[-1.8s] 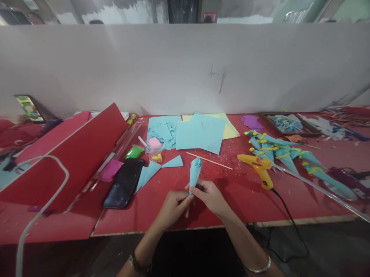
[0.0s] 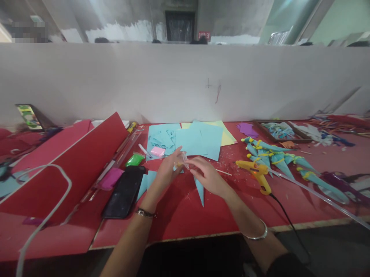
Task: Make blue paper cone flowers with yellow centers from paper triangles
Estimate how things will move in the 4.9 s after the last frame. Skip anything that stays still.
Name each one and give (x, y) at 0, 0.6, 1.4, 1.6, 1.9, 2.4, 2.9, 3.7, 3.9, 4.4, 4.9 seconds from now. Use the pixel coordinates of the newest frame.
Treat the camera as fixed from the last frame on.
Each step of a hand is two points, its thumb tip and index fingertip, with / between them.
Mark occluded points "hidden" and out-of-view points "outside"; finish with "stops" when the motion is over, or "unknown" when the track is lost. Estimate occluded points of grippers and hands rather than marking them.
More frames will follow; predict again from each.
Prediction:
small clear plastic bag: (181, 161) (182, 162) (183, 162) (183, 160) (183, 165) (189, 163) (187, 164) (184, 163) (187, 164) (186, 165) (182, 162)
yellow clay lump: (179, 165) (180, 167) (181, 166) (180, 162) (179, 169) (184, 167) (180, 168) (179, 165) (181, 168) (185, 169) (186, 165)
left hand: (184, 164)/(182, 147) (185, 168)/(183, 150) (188, 169)/(182, 150) (184, 164)/(176, 147) (187, 170)/(181, 150) (181, 160)/(184, 168) (178, 160)/(179, 169) (175, 157)/(175, 165) (177, 159)/(179, 165) (177, 158)/(179, 164) (172, 157)/(173, 164)
right hand: (193, 169)/(184, 163) (191, 165)/(186, 163) (190, 166)/(191, 167) (191, 165)/(189, 164) (185, 180)/(178, 164) (190, 169)/(186, 162) (186, 174)/(179, 163) (185, 174)/(182, 162) (183, 178)/(178, 163) (184, 176)/(179, 166) (186, 170)/(187, 162)

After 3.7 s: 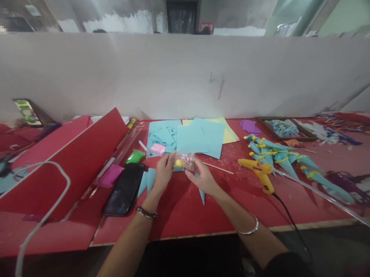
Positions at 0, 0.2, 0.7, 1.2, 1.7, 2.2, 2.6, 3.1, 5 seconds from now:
small clear plastic bag: (184, 162) (188, 162) (187, 163) (183, 161) (183, 161) (186, 163) (182, 163) (182, 163) (139, 144)
yellow clay lump: (179, 163) (182, 165) (185, 167) (187, 163) (189, 164) (189, 168) (192, 163) (188, 167) (188, 197)
left hand: (175, 155)/(176, 163) (178, 157)/(180, 162) (177, 156)/(179, 162) (172, 155)/(173, 162) (171, 154)/(171, 163) (174, 156)/(174, 163) (170, 155)/(169, 163) (172, 155)/(170, 162) (177, 174)/(197, 167)
right hand: (186, 172)/(182, 160) (183, 176)/(178, 161) (185, 174)/(179, 164) (187, 168)/(188, 160) (187, 169)/(188, 161) (187, 171)/(183, 165) (191, 165)/(194, 161) (188, 171)/(185, 165) (182, 191)/(175, 176)

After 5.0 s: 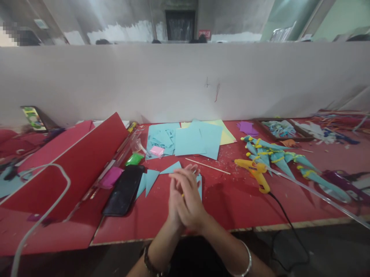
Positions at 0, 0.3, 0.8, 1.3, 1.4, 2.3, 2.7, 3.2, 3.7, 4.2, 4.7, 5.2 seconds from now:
yellow clay lump: (183, 195) (184, 196) (185, 196) (186, 196) (184, 198) (182, 194) (179, 194) (182, 195) (185, 197) (185, 204) (177, 200) (188, 203)
tiny yellow clay bit: hidden hidden hidden hidden hidden hidden hidden hidden hidden (232, 168) (207, 179) (199, 184)
left hand: (173, 174)/(193, 167) (155, 178)/(169, 163) (154, 175)/(171, 163) (189, 198)/(188, 187) (190, 199)/(191, 197) (181, 190)/(186, 197) (186, 192)/(188, 202) (186, 192)/(185, 200) (186, 190)/(187, 202) (187, 198)/(194, 201) (187, 199)/(189, 193) (189, 193)/(192, 198)
right hand: (178, 189)/(171, 175) (163, 218)/(163, 183) (166, 221)/(163, 188) (183, 201)/(179, 195) (183, 201)/(179, 195) (188, 205)/(178, 188) (186, 201)/(180, 187) (189, 198)/(183, 198) (188, 200)/(181, 195) (229, 169)/(225, 167) (209, 179)/(206, 175) (200, 186)/(195, 182)

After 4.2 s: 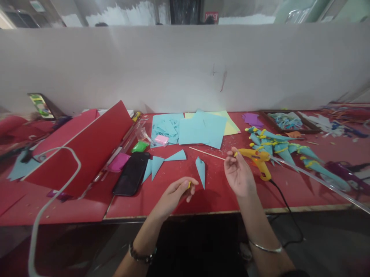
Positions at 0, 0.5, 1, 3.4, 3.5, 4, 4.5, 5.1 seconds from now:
yellow clay lump: (189, 185) (181, 183) (191, 186) (183, 181) (182, 182) (180, 182) (182, 185) (182, 185)
tiny yellow clay bit: (235, 154) (210, 165) (202, 169) hidden hidden hidden hidden hidden
left hand: (191, 180)/(197, 184) (190, 182)/(192, 177) (193, 177)/(196, 182) (187, 172)/(189, 178) (186, 172)/(191, 176) (191, 178)/(190, 183) (192, 181)/(192, 185) (191, 180)/(189, 189)
right hand: (232, 156)/(228, 153) (212, 165)/(209, 162) (203, 171)/(198, 167) (243, 231)/(220, 226) (214, 173)/(210, 184) (211, 163)/(212, 161) (209, 161)/(210, 165) (207, 158)/(205, 158)

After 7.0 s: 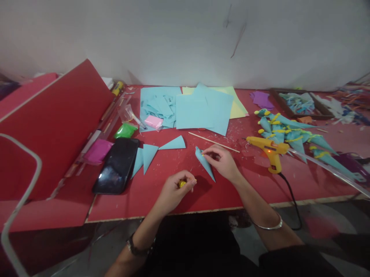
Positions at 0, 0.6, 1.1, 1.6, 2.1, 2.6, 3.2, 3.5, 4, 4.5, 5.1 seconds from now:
yellow clay lump: (182, 184) (180, 181) (179, 181) (181, 184) hidden hidden hidden (178, 187) (185, 191) (191, 197) (191, 189)
tiny yellow clay bit: hidden hidden hidden hidden (188, 174) hidden hidden hidden hidden (206, 172) hidden
left hand: (196, 180)/(193, 187) (193, 177)/(195, 173) (192, 176)/(196, 176) (187, 171)/(191, 167) (187, 173)/(191, 178) (187, 178)/(195, 172) (191, 181)/(195, 187) (181, 171)/(195, 169) (188, 169)/(203, 181) (186, 170)/(210, 181) (203, 175)/(200, 185)
right hand: (205, 155)/(202, 154) (209, 152)/(204, 154) (195, 174)/(188, 166) (188, 180)/(181, 168) (189, 176)/(181, 173) (190, 174)/(182, 171) (191, 174)/(183, 170) (203, 169)/(197, 167) (202, 172)/(193, 167) (209, 174)/(198, 168) (208, 180)/(201, 176)

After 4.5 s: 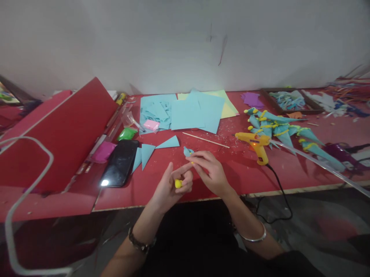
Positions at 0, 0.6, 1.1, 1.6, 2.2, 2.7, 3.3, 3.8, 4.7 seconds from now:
yellow clay lump: (178, 183) (179, 178) (179, 174) (177, 177) (174, 180) stops
tiny yellow clay bit: (193, 163) hidden hidden (204, 153) (209, 157) (205, 153) (202, 157) (203, 154) (198, 154)
left hand: (174, 160)/(195, 170) (189, 165)/(188, 175) (192, 168)/(191, 174) (190, 170)/(198, 175) (182, 166)/(187, 168) (178, 164)/(184, 168) stops
right hand: (195, 165)/(185, 159) (193, 169)/(186, 166) (198, 167)/(193, 167) (206, 153)/(201, 151) (212, 151)/(208, 156) (206, 152)/(201, 153) (204, 153)/(199, 157) (203, 153)/(200, 149) (199, 156)/(195, 152)

